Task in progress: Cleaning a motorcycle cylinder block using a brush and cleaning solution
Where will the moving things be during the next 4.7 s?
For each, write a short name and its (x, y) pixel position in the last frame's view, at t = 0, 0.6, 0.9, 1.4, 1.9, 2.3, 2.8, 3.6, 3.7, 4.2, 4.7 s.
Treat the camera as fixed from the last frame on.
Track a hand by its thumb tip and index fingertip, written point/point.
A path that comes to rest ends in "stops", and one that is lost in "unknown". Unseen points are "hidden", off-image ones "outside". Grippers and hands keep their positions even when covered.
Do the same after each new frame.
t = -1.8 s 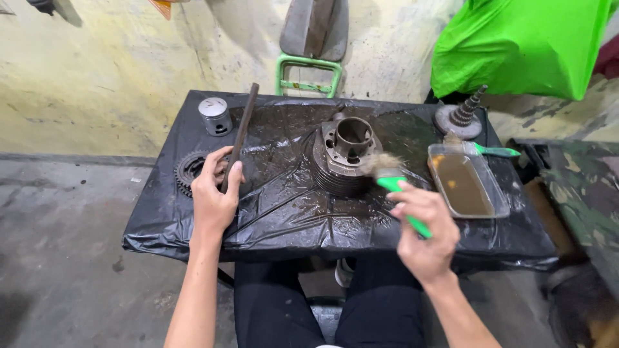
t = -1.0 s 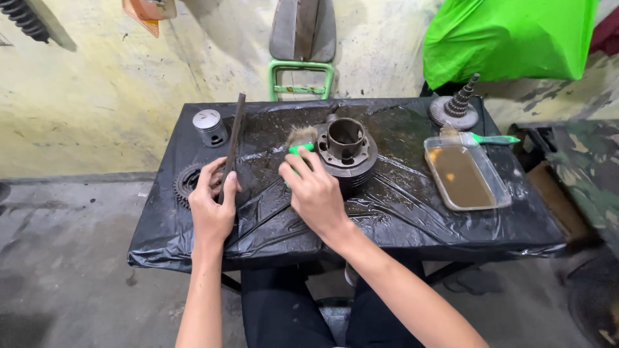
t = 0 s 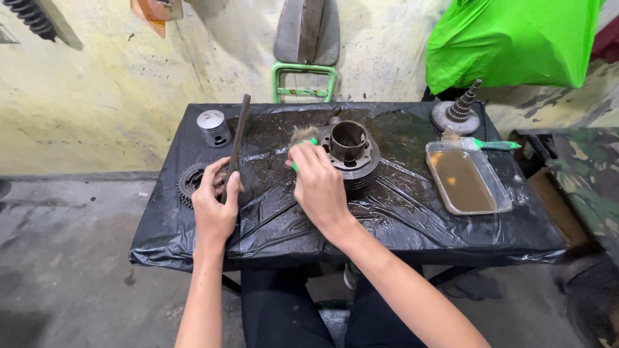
green-handled brush with frayed bristles: (305, 145) (307, 179) (305, 153) (303, 140) (302, 141) (304, 186) (318, 188) (402, 171) (429, 163) (430, 149) (421, 148)
right hand: (290, 161)/(291, 159) (295, 199)/(293, 199) (291, 170)/(289, 170) (293, 153)/(290, 151) (287, 158)/(282, 152) (306, 193)/(299, 191) (313, 193)/(317, 197) (418, 153)/(425, 155) (446, 143)/(453, 145) (453, 127)/(462, 129) (447, 120)/(454, 121)

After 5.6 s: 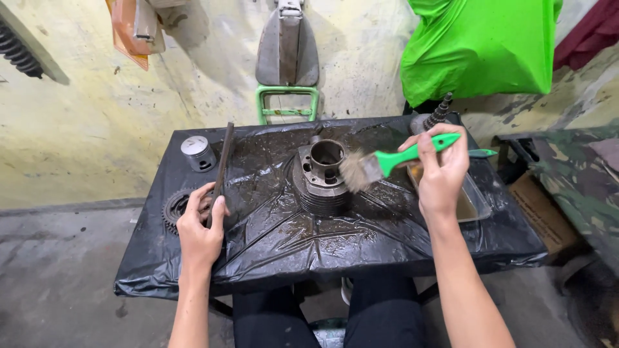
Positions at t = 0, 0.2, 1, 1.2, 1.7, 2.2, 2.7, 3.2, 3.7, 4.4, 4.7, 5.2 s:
green-handled brush with frayed bristles: (398, 159) (397, 154) (394, 169) (399, 154) (356, 124) (391, 189) (356, 214) (339, 203) (400, 170) (321, 210) (348, 208) (388, 162)
right hand: (425, 132)/(431, 132) (419, 129)/(426, 129) (419, 145)/(428, 147) (428, 136)/(435, 137) (373, 106)/(381, 106) (414, 184)/(423, 190) (372, 231)/(375, 238) (350, 217)/(341, 225) (427, 163)/(437, 168) (329, 225)/(339, 231) (365, 214)/(379, 220) (409, 156)/(416, 161)

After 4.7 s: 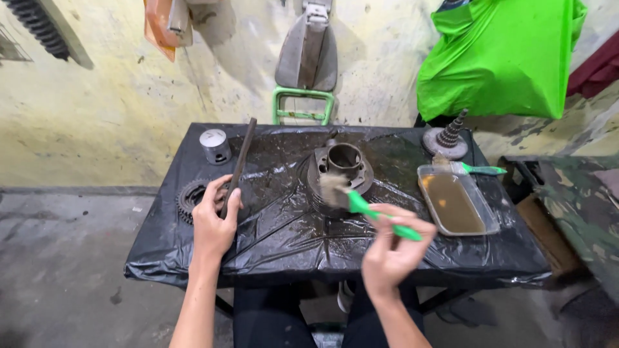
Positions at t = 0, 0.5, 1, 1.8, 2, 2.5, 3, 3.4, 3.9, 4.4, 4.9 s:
green-handled brush with frayed bristles: (368, 209) (406, 168) (414, 178) (413, 168) (386, 140) (332, 116) (296, 144) (292, 149) (305, 166) (312, 177) (307, 182)
right hand: (384, 216)/(398, 223) (428, 164)/(435, 170) (441, 174)/(452, 179) (443, 161)/(452, 165) (408, 128)/(417, 130) (330, 96)/(337, 92) (288, 144)/(287, 137) (286, 146)/(287, 137) (301, 160)/(299, 151) (305, 164)/(306, 156) (308, 178)/(308, 172)

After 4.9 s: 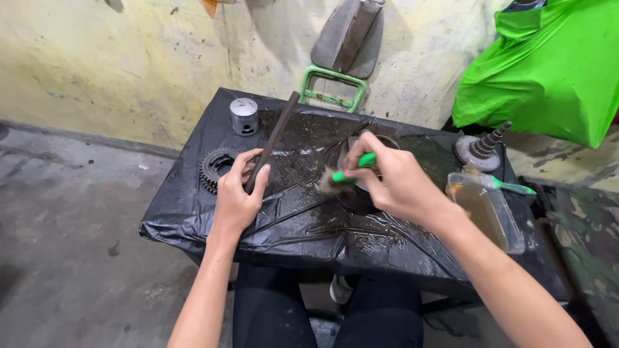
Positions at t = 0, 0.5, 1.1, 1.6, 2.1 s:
green-handled brush with frayed bristles: (346, 173) (339, 166) (342, 174) (347, 183) (414, 231)
right hand: (348, 170)/(349, 163) (341, 166)/(344, 161) (341, 172)/(345, 167) (348, 183)/(351, 181) (429, 240)/(430, 238)

